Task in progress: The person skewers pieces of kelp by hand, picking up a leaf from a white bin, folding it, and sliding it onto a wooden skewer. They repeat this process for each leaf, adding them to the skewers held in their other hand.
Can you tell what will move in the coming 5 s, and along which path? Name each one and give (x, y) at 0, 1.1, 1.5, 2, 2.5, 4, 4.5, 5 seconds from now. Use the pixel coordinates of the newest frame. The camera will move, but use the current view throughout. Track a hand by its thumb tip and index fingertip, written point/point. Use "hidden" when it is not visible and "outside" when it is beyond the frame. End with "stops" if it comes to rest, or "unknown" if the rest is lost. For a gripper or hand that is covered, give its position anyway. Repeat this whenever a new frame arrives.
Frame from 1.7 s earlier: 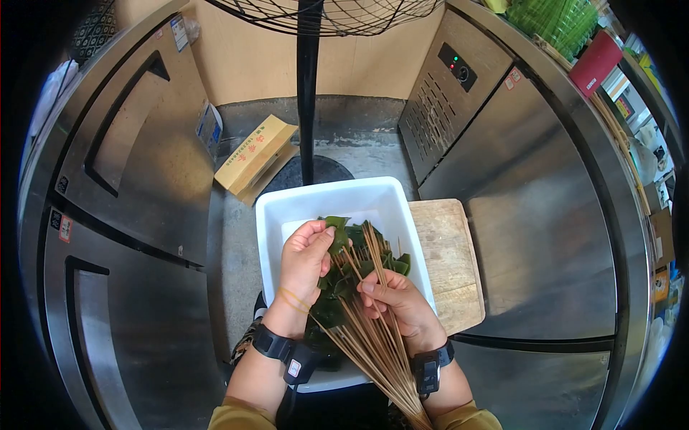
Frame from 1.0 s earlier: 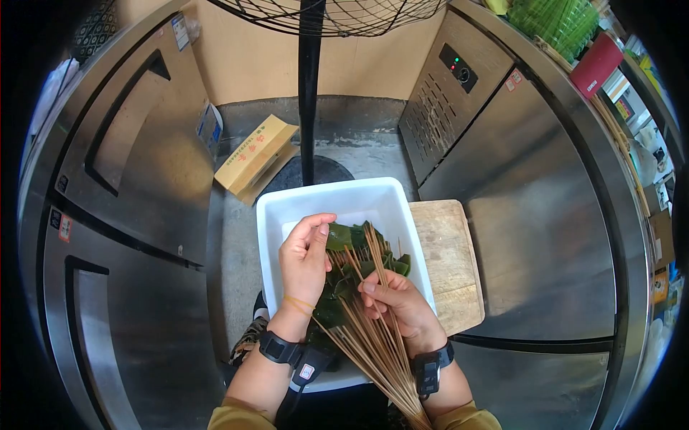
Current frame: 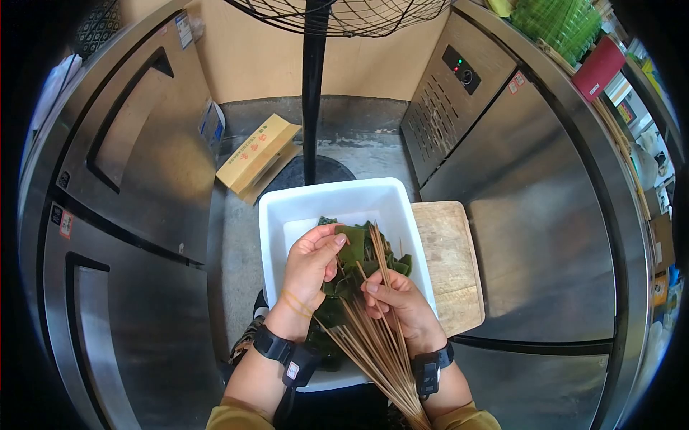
green kelp piece: (351, 245) (371, 264) (370, 273) hidden hidden hidden hidden hidden
green kelp piece: hidden hidden hidden (318, 246) (325, 233) (322, 226) (327, 226) (347, 235)
left hand: (341, 236)/(342, 227) (370, 268)/(352, 259) (366, 265)/(363, 259) (311, 243)/(312, 229) (322, 234)/(322, 228) (328, 231)/(329, 226) (334, 228)/(337, 223) (343, 238)/(348, 241)

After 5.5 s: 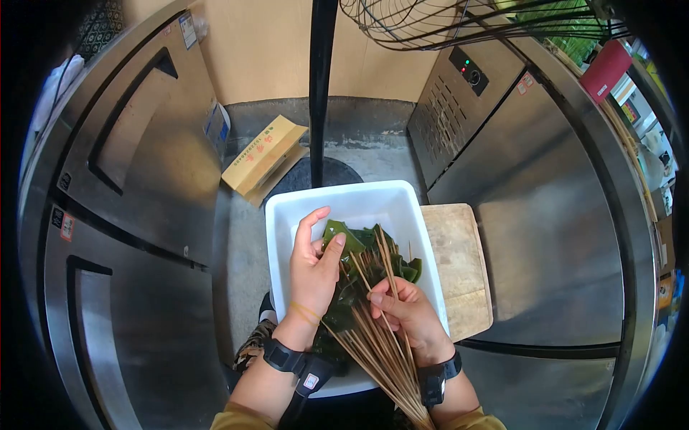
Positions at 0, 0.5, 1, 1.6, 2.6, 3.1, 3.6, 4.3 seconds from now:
green kelp piece: (342, 238) (362, 254) (360, 248) (379, 271) hidden hidden hidden hidden
green kelp piece: hidden hidden hidden hidden (330, 259) (337, 249) (337, 239) (339, 229)
left hand: (341, 231)/(345, 228) (349, 244)/(359, 244) (345, 239)/(349, 232) (372, 267)/(369, 260) (325, 251)/(323, 235) (331, 242)/(336, 229) (335, 235)/(333, 231) (333, 228)/(334, 221)
right hand: (375, 294)/(376, 295) (378, 292)/(380, 293) (377, 292)/(378, 294) (382, 289)/(385, 291) (389, 289)/(378, 291) (384, 292)/(377, 290) (380, 293)/(380, 295) (375, 296)/(374, 297)

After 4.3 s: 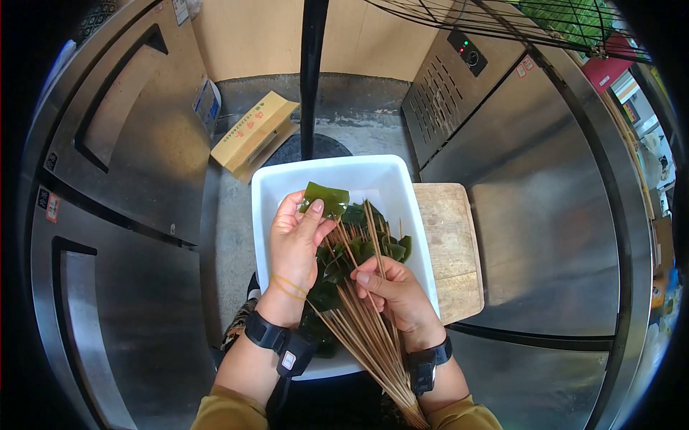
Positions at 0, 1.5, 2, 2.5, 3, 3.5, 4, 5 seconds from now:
bundle of wooden skewers: (368, 322) (365, 323) (367, 322) (371, 321) (374, 319) (373, 322) (375, 320) (387, 334)
green kelp piece: (325, 201) (330, 215) (344, 225) (364, 242) (368, 249) (361, 250) (371, 249) (374, 254)
left hand: (319, 200)/(320, 193) (317, 204)/(315, 211) (332, 215)/(335, 209) (349, 233)/(355, 225) (361, 251)/(350, 242) (338, 223)/(341, 219) (351, 247)/(357, 232) (321, 330)/(318, 322)
right hand: (362, 274)/(361, 274) (357, 278)/(352, 278) (362, 274)/(359, 276) (368, 272)/(369, 276) (393, 259)/(389, 260) (392, 253)/(371, 258) (419, 252)/(396, 249) (399, 257)/(402, 261)

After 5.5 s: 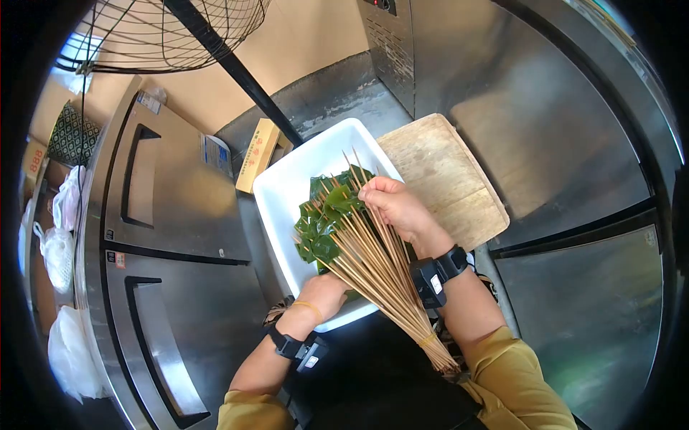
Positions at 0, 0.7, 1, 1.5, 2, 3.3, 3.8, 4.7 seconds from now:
bundle of wooden skewers: (382, 269) (374, 264) (359, 252) (351, 257) (353, 255) (353, 259) (353, 258) (359, 257)
green kelp piece: hidden (308, 184) (300, 171) (295, 177) (287, 172) (295, 173) (304, 177) (343, 193)
left hand: (340, 296)/(348, 285) (304, 181)/(300, 174) (294, 169)/(297, 166) (295, 176)/(292, 173) (285, 171)/(283, 167) (289, 168)/(293, 169) (298, 173)/(301, 172) (334, 200)/(336, 184)
right hand: (361, 191)/(363, 196) (353, 196)/(358, 200) (347, 197)/(349, 203) (343, 202)/(345, 207) (339, 207)/(340, 212) (335, 212)/(336, 218) (336, 212)/(337, 218) (349, 206)/(350, 208)

